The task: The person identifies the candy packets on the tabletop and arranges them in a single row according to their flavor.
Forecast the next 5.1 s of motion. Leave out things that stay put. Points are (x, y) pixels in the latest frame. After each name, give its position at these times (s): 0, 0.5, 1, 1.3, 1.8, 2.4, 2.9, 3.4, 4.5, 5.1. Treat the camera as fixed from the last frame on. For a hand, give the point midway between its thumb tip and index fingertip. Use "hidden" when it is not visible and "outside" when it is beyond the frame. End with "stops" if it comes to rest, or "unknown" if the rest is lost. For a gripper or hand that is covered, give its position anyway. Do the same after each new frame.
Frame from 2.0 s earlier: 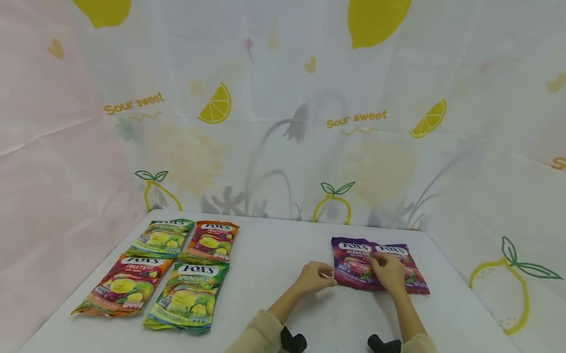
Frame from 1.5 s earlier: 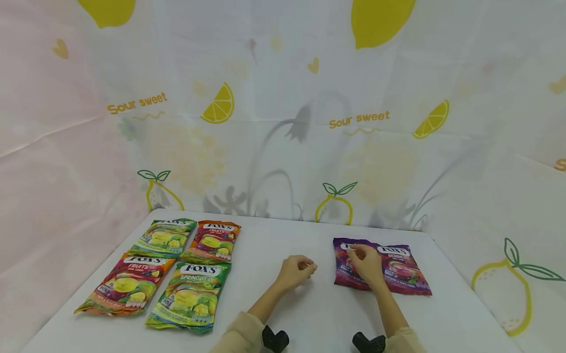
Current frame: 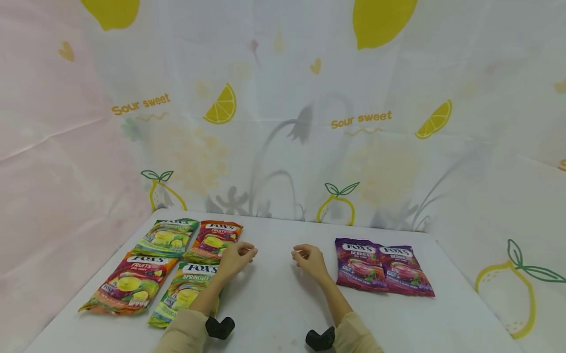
orange Fox's Fruits candy packet: (215, 239) (215, 239) (215, 239) (215, 239) (215, 239) (215, 239) (218, 241) (221, 241) (225, 236) (240, 236)
left hand: (250, 251) (230, 246) (216, 243) (207, 241) (191, 241) (185, 244) (193, 249) (197, 243) (205, 240) (222, 240)
right hand: (289, 252) (273, 252) (255, 252) (244, 254) (235, 254) (227, 252) (226, 254) (226, 255) (231, 247) (248, 245)

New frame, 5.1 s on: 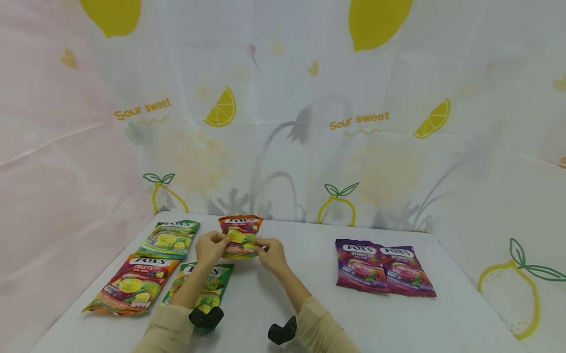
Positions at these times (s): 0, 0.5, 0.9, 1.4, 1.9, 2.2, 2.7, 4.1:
orange Fox's Fruits candy packet: (240, 236) (250, 238) (258, 240) (269, 242) (278, 245) (283, 246) (292, 249) (310, 253)
left hand: (222, 242) (234, 244) (242, 245) (254, 247) (263, 249) (268, 250) (277, 253) (298, 255)
right hand: (249, 246) (261, 248) (269, 249) (279, 252) (289, 255) (294, 256) (303, 259) (322, 262)

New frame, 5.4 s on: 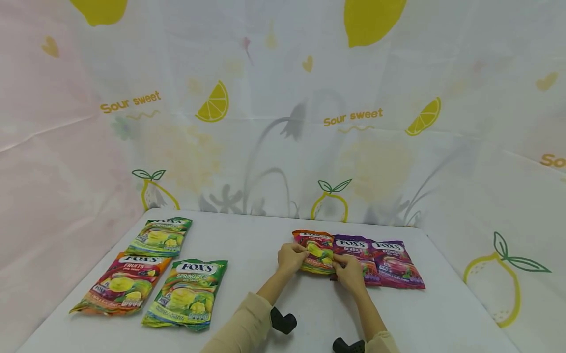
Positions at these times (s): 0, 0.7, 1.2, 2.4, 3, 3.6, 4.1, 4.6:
left hand: (303, 254) (296, 264) (289, 267) (269, 271) (236, 275) (212, 282) (194, 285) (177, 289)
right hand: (329, 260) (329, 263) (327, 268) (290, 265) (257, 270) (234, 275) (214, 282) (200, 285)

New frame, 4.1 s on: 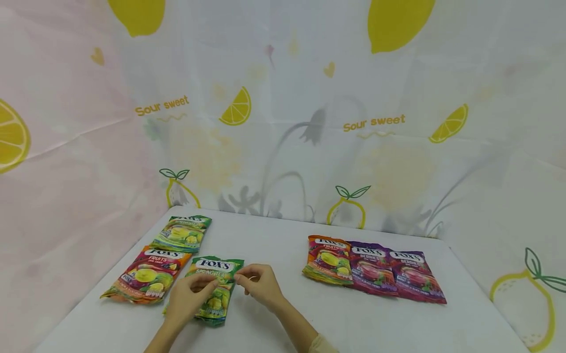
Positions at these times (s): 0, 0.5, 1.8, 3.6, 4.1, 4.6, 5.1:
left hand: (211, 281) (196, 284) (150, 284) (123, 276) unknown
right hand: (230, 279) (217, 281) (180, 286) (167, 294) (161, 288) (163, 282) (167, 273)

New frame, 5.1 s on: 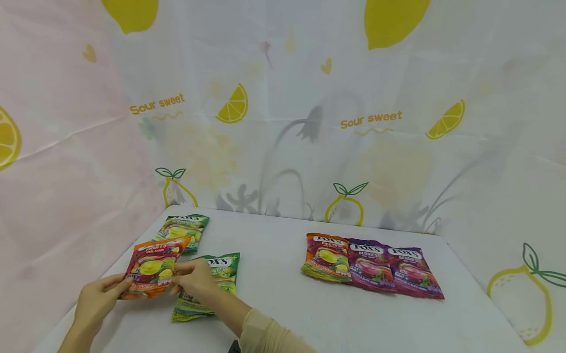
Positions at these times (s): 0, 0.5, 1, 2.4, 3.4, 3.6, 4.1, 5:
orange Fox's Fruits candy packet: (153, 268) (166, 259) (185, 252) (219, 245) (242, 241) (246, 241) (258, 239) (273, 241)
left hand: (121, 277) (135, 268) (155, 261) (193, 250) (216, 246) (221, 245) (233, 243) (249, 244)
right hand: (165, 273) (178, 266) (195, 260) (231, 254) (253, 251) (257, 251) (269, 248) (283, 250)

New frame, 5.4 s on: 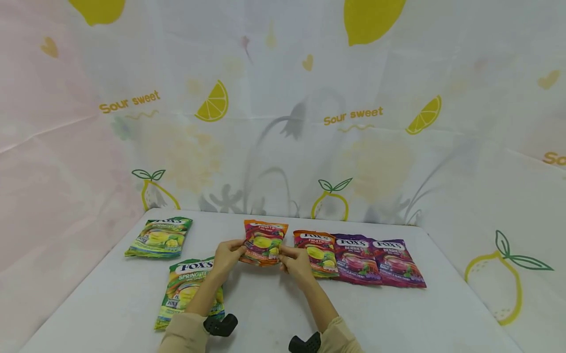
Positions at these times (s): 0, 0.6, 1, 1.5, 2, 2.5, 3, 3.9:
orange Fox's Fruits candy packet: (264, 242) (266, 246) (270, 249) stops
left hand: (239, 247) (242, 250) (246, 250) (249, 249) (246, 256) (243, 263) (243, 264) (239, 270)
right hand: (274, 251) (277, 255) (279, 257) (284, 255) (283, 257) (282, 261) (281, 263) (270, 270)

